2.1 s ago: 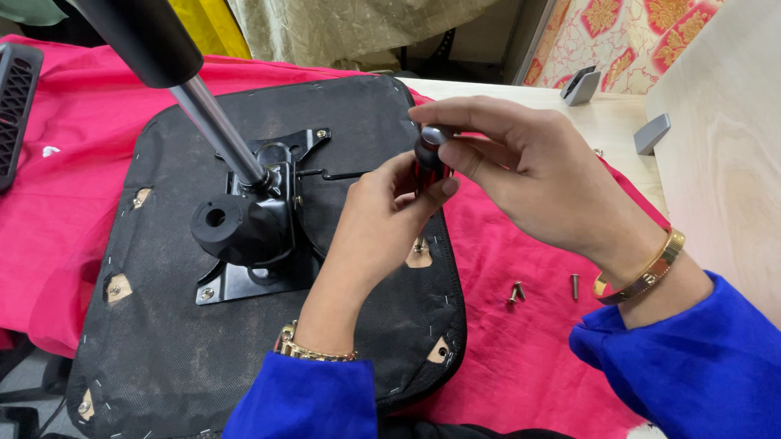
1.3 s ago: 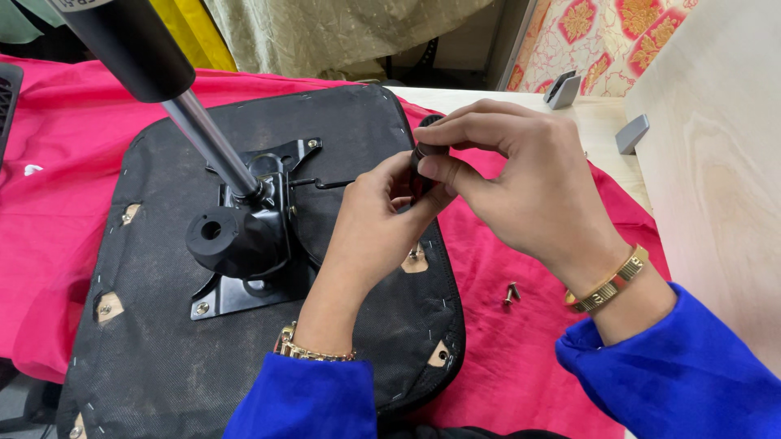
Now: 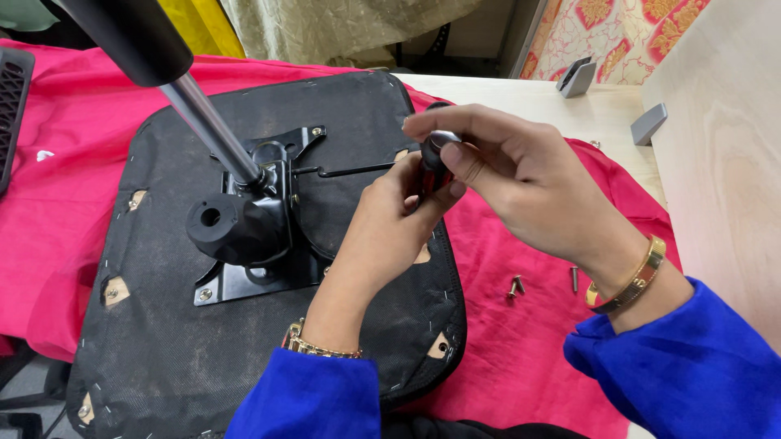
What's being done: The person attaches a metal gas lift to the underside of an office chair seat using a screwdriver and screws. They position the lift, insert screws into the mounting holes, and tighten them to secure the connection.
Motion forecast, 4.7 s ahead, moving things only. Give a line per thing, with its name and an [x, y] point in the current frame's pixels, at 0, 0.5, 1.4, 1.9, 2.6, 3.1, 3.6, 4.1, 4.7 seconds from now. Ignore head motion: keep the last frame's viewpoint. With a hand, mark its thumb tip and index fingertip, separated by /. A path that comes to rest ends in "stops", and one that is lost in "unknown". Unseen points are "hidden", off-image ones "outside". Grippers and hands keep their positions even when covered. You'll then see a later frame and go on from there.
left hand: [460, 183]/[450, 169] [459, 180]/[448, 160] [467, 187]/[453, 173] [466, 178]/[462, 166] [459, 177]/[431, 139] [449, 175]/[429, 126] [443, 176]/[429, 120] [444, 182]/[431, 148] [446, 186]/[432, 164]

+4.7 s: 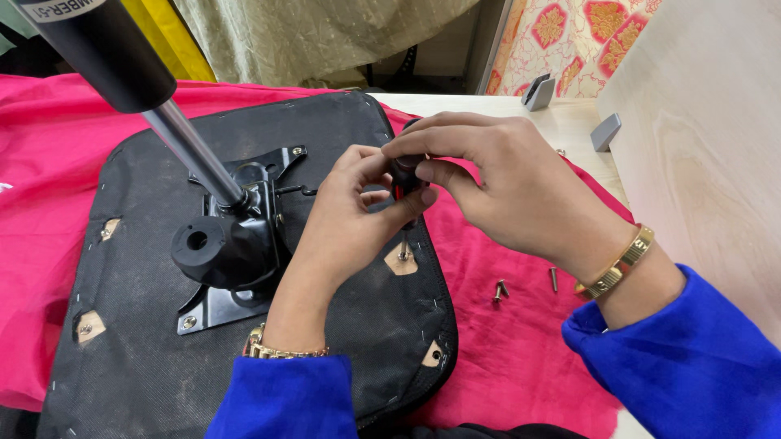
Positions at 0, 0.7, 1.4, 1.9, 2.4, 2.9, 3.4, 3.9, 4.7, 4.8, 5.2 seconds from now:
left hand: [429, 194]/[415, 173] [432, 198]/[428, 176] [434, 201]/[435, 174] [441, 203]/[433, 179] [434, 201]/[429, 177] [438, 205]/[427, 186] [441, 211]/[431, 173] [439, 221]/[434, 191] [441, 212]/[435, 171] [446, 214]/[436, 186] [441, 207]/[428, 175]
right hand: [423, 174]/[394, 146] [406, 177]/[404, 145] [407, 177]/[409, 140] [417, 176]/[418, 141] [421, 175]/[416, 134] [419, 175]/[408, 144] [420, 172]/[414, 140] [403, 192]/[409, 158] [424, 183]/[404, 157] [421, 179]/[413, 149] [421, 183]/[389, 158]

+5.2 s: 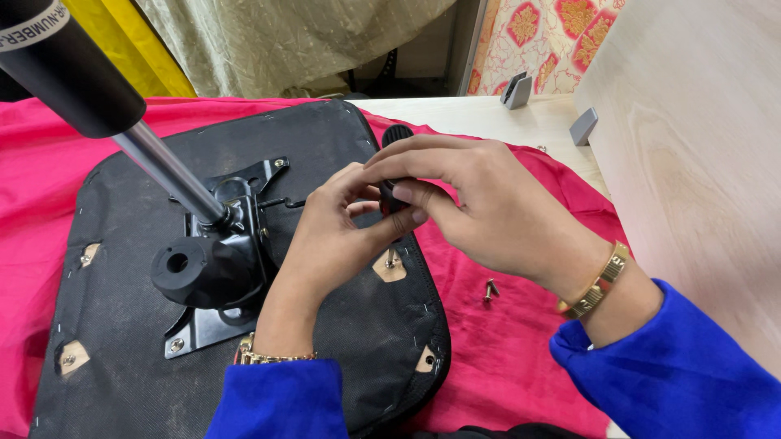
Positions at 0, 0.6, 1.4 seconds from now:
left hand: [423, 213]/[408, 181] [415, 205]/[413, 191] [426, 227]/[421, 214]
right hand: [398, 192]/[364, 169] [411, 178]/[382, 154] [390, 188]/[405, 162]

